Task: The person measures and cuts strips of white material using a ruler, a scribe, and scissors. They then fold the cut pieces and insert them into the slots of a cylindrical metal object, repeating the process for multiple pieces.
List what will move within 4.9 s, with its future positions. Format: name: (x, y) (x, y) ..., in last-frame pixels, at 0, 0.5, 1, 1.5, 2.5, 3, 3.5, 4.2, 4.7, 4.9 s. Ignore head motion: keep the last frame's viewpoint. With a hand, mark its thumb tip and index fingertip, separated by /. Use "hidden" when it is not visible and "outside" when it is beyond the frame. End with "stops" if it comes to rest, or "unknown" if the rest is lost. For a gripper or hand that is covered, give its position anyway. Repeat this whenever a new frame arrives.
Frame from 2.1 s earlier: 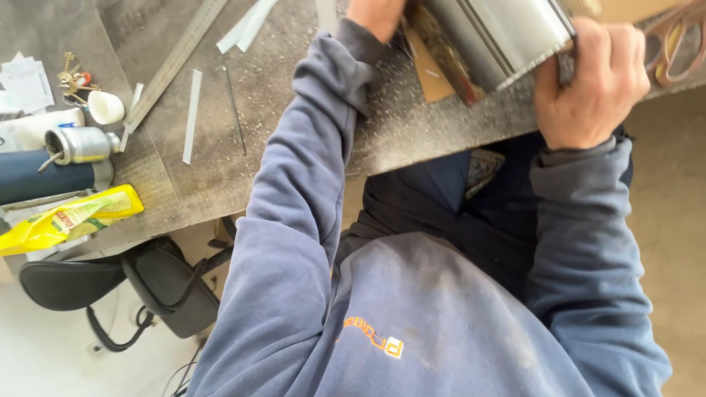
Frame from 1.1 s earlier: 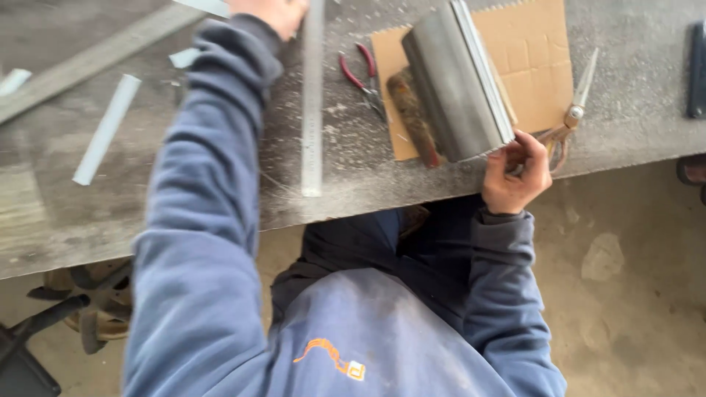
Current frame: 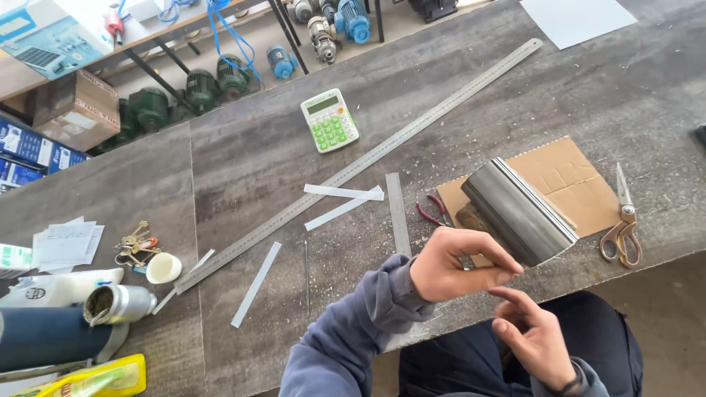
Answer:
white plastic strip: (441, 264) (467, 310) (508, 278) (509, 255) (467, 268) (458, 289) (451, 295) (455, 290) (455, 303) (453, 291)
copper-handled scissors: (625, 218) (625, 218) (625, 218) (625, 218) (625, 218) (625, 218) (625, 218) (648, 279) (638, 297) (633, 329)
left hand: (505, 278)/(510, 270) (518, 298)/(519, 298) (500, 266)/(507, 256) (475, 215)/(468, 184) (553, 293)/(549, 292) (563, 315)/(545, 314) (562, 321)/(543, 321) (555, 307)/(545, 306) (557, 322)/(544, 312) (556, 313)/(545, 308)
right hand: (493, 322)/(492, 295) (460, 322)/(469, 324) (515, 295)/(517, 286) (554, 305)/(571, 283) (549, 321)/(542, 313) (545, 324)/(540, 319) (548, 328)/(537, 322) (629, 309)/(644, 299) (620, 326)/(637, 323) (609, 355)/(629, 355)

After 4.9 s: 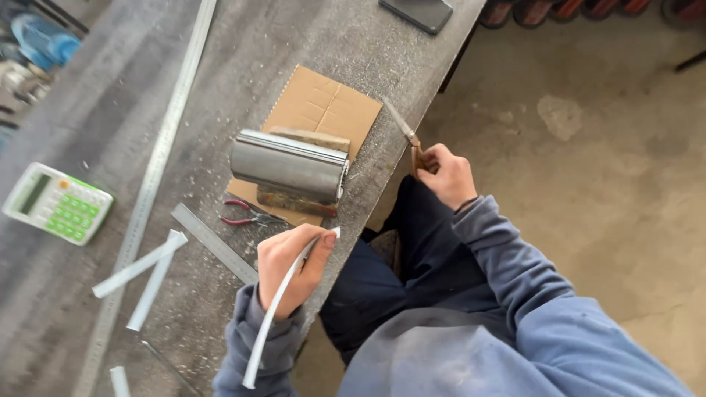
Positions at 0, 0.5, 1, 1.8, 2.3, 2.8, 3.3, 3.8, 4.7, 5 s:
white plastic strip: (276, 300) (270, 295) (267, 288) (274, 265) (281, 266) (279, 267) (279, 268) (276, 266) (281, 269) (252, 283)
copper-handled scissors: (411, 139) (421, 165) (359, 201) (353, 215) (355, 217) (355, 216) (355, 216) (355, 218) (359, 218) (388, 186)
left hand: (333, 234)/(327, 236) (322, 214)/(321, 214) (312, 206)/(313, 206) (330, 196)/(327, 197) (334, 198)/(332, 197) (334, 200)/(332, 200) (335, 202)/(334, 200) (334, 202)/(335, 201) (340, 206)/(339, 204) (310, 208)/(313, 204)
right hand: (418, 172)/(424, 158) (415, 196)/(410, 197) (361, 252)/(355, 229) (371, 262)/(353, 242) (371, 264)/(356, 245) (370, 263)/(358, 248) (370, 264)/(360, 251) (370, 265)/(362, 253) (370, 263)/(361, 252) (384, 237)/(375, 221)

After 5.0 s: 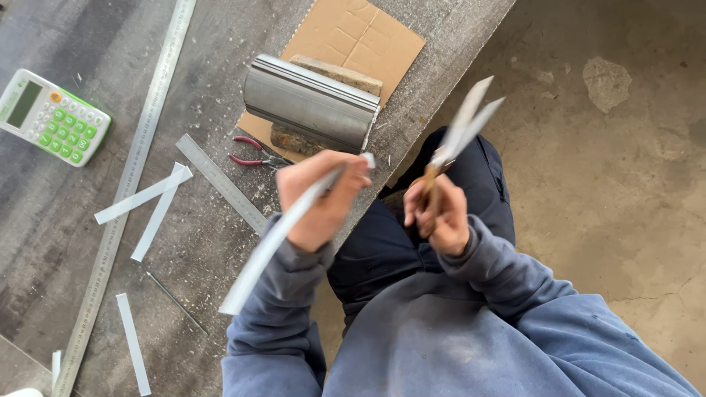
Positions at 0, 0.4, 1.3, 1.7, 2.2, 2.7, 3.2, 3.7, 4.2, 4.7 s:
white plastic strip: (281, 228) (215, 256) (229, 337) (238, 317) (233, 315) (236, 307) (245, 301) (243, 302) (245, 313) (249, 307)
copper-handled scissors: (440, 162) (447, 81) (339, 128) stops
short steel ruler: (224, 187) (224, 187) (93, 360) (157, 317) (125, 332) (121, 345) (142, 344) (166, 367) (137, 337) (150, 336)
thin metal scribe: (176, 303) (176, 303) (176, 303) (176, 303) (176, 303) (176, 303) (176, 303) (148, 353) (245, 211) (312, 240)
left hand: (360, 164)/(362, 161) (247, 211)/(265, 214) (259, 304)/(221, 301) (282, 298)/(250, 281) (278, 298)/(244, 276) (275, 286)/(247, 269) (283, 279)/(253, 264) (280, 286)/(254, 266) (289, 287)/(250, 269) (297, 287)/(253, 268)
right hand: (418, 213)/(412, 195) (432, 130)/(428, 130) (276, 312)/(242, 286) (321, 281)/(305, 283) (316, 293)/(298, 295) (290, 297)/(276, 293) (178, 319)/(162, 331) (178, 305)/(176, 302) (209, 254)/(209, 252) (262, 266)/(263, 261)

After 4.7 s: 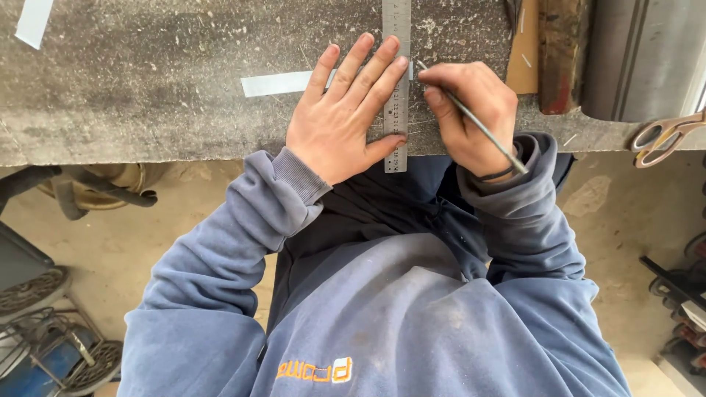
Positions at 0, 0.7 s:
short steel ruler: (396, 83) (404, 107)
thin metal scribe: (472, 117) (517, 58)
right hand: (430, 82)/(432, 74) (442, 51)/(462, 46)

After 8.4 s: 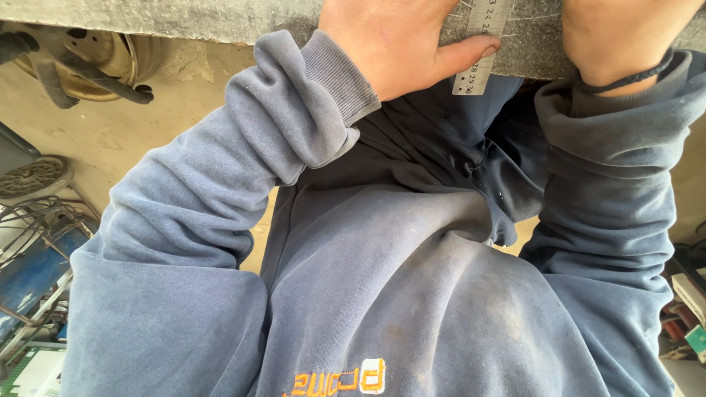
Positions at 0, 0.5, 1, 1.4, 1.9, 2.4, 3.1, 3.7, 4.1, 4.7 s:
white plastic strip: hidden hidden hidden (296, 6) (332, 91) (376, 103) (433, 120) (541, 124) (526, 146) (584, 183)
short steel ruler: hidden hidden (463, 16) outside outside stops
thin metal scribe: hidden hidden hidden (551, 8) outside stops

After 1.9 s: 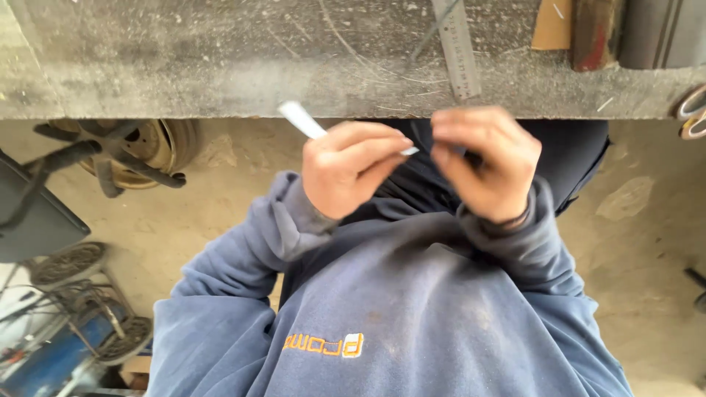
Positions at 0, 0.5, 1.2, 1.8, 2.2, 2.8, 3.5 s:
white plastic strip: (331, 135) (361, 141) (401, 152) (469, 150) (463, 166) (516, 198) (487, 189)
left hand: (400, 154)/(404, 141) (428, 167)/(434, 150) (437, 164)/(439, 150) (448, 178)/(459, 172) (458, 159)/(471, 154) (433, 162)/(440, 152) (414, 164)/(418, 158)
right hand: (440, 140)/(444, 122) (439, 158)/(455, 150) (442, 155)/(458, 155) (446, 181)/(481, 166) (456, 165)/(474, 159) (456, 179)/(476, 169) (434, 187)/(450, 177)

